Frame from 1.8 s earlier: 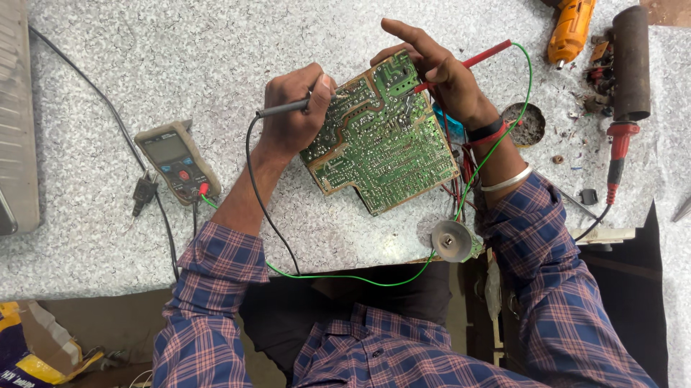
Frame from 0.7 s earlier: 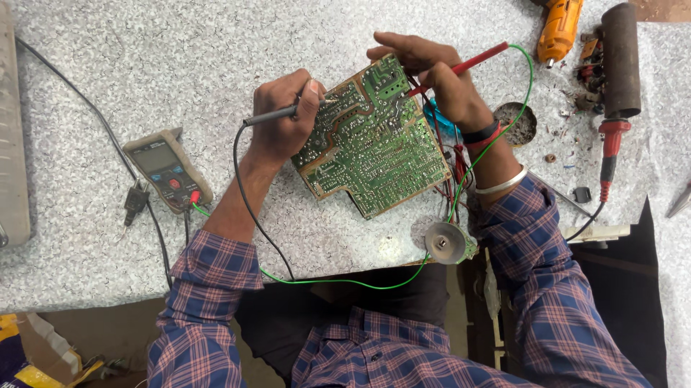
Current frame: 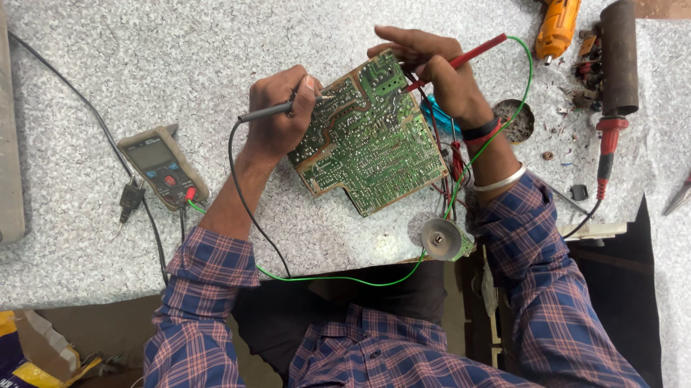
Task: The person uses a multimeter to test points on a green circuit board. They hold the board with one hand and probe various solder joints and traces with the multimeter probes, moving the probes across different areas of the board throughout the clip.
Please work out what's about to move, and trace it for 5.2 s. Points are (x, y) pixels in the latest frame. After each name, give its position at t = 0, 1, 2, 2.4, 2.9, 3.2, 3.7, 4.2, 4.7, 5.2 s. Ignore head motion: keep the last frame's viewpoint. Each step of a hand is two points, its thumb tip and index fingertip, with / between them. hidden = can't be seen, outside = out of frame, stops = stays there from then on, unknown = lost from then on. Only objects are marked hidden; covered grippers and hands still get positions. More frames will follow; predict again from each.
red multimeter probe: (458, 61) (448, 69) stops
right hand: (426, 70)/(377, 29) (416, 77)/(373, 48) (419, 80)/(373, 47) (415, 80)/(371, 51) (415, 83)/(371, 52) stops

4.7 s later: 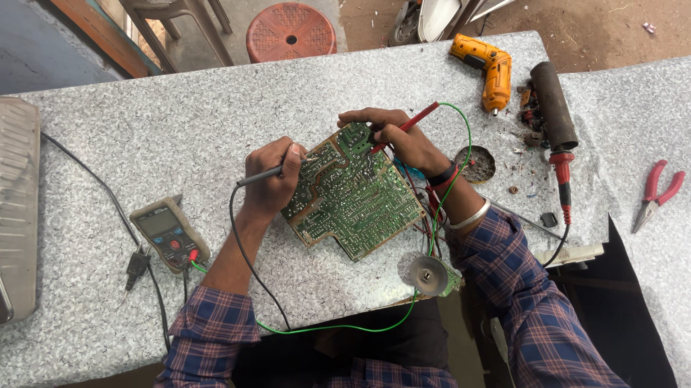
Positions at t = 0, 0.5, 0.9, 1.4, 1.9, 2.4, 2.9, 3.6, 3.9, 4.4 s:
black multimeter probe: (265, 174) (265, 173) (266, 174) (267, 174) (266, 174) (255, 177) stops
red multimeter probe: (407, 126) (406, 126) (406, 126) (406, 126) (406, 127) (402, 127) stops

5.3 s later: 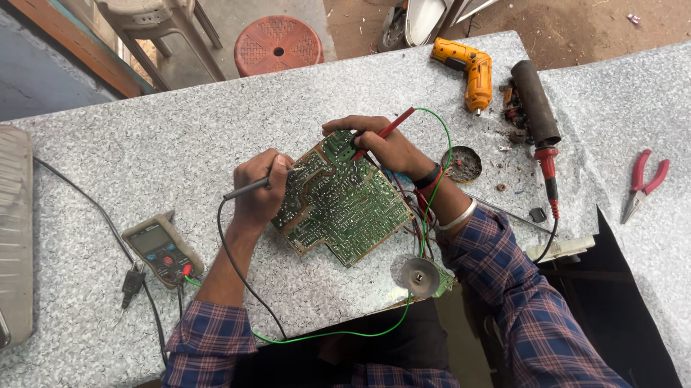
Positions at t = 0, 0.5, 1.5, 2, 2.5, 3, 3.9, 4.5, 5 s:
red multimeter probe: (384, 133) (386, 131) (387, 131) (386, 131) (386, 131) (386, 131) (413, 111) (407, 112) (402, 117)
right hand: (360, 141)/(328, 128) (364, 144)/(330, 127) (363, 143)/(329, 128) (363, 143)/(329, 130) (363, 143)/(330, 131) (363, 143)/(329, 131) (382, 87)/(348, 79) (376, 116)/(371, 128) (369, 124)/(362, 136)

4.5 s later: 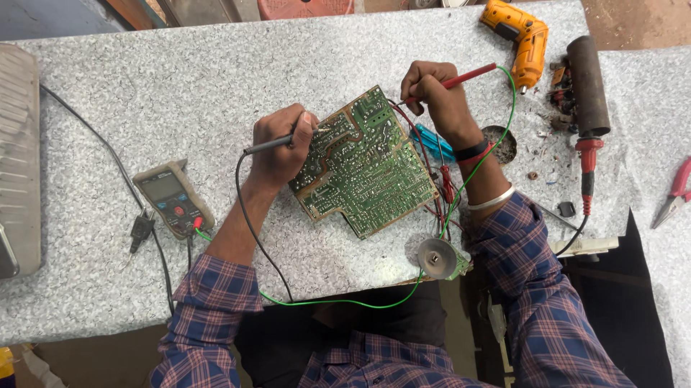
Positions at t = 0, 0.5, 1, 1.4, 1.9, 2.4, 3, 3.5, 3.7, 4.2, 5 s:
black multimeter probe: (273, 143) (272, 144) (267, 146) (262, 146) (266, 145) (273, 144) (272, 145) (278, 150) (305, 170) (308, 169) (310, 160)
red multimeter probe: (449, 83) (442, 88) (435, 92) (435, 91) (436, 90) (437, 91) (437, 90) (434, 98) (427, 108) (406, 140) (442, 109)
left hand: (309, 112)/(310, 128) (307, 112)/(310, 129) (302, 115)/(309, 129) (300, 114)/(308, 129) (302, 115)/(311, 129) (309, 111)/(311, 128) (308, 113)/(311, 129) (313, 115)/(310, 124) (335, 138)/(328, 108) (337, 164)/(317, 86) (341, 134)/(330, 140)
right hand: (414, 84)/(406, 96) (405, 92)/(395, 104) (400, 94)/(390, 107) (398, 95)/(391, 106) (401, 92)/(390, 104) (403, 92)/(392, 104) (401, 91)/(390, 100) (401, 81)/(392, 67) (384, 99)/(376, 81) (357, 154)/(357, 134) (439, 83)/(382, 74)

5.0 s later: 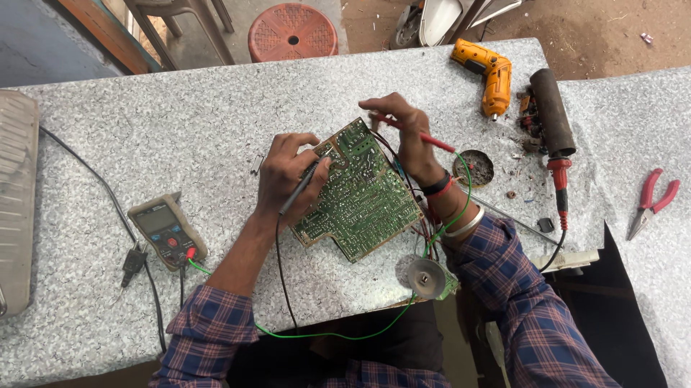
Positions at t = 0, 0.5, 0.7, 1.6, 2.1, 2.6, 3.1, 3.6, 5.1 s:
red multimeter probe: (419, 135) (408, 129) (407, 134) (407, 133) (404, 134) stops
right hand: (414, 112)/(363, 106) (366, 123)/(369, 123) (370, 130)/(373, 132) (369, 133)/(369, 134) stops

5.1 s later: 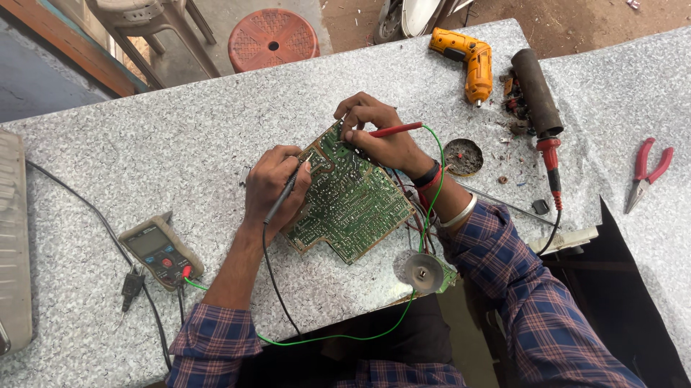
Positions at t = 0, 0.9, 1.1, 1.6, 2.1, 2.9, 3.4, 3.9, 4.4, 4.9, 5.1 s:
black multimeter probe: (283, 195) (281, 196) (281, 195) (281, 197) (282, 196) (288, 192) (278, 194) (281, 183) (275, 183) (285, 188) (287, 189)
red multimeter probe: (385, 131) (383, 133) (383, 133) (383, 132) (384, 132) (375, 147) (369, 161) stops
left hand: (306, 164)/(300, 170) (305, 164)/(301, 170) (305, 164)/(299, 170) (305, 164)/(298, 170) (305, 165)/(299, 170) (323, 175)/(314, 160) (311, 177)/(322, 173) (317, 171)/(312, 158) (313, 167)/(310, 165) (323, 173)/(315, 163) (326, 174)/(320, 160)
right hand: (352, 137)/(351, 138) (348, 138)/(350, 138) (349, 138)/(350, 138) (347, 138)/(349, 138) (349, 137)/(350, 139) (345, 149)/(330, 118) (327, 178)/(326, 163) (330, 166)/(330, 154) (329, 171)/(329, 159) (330, 167)/(329, 158) (334, 164)/(332, 157)

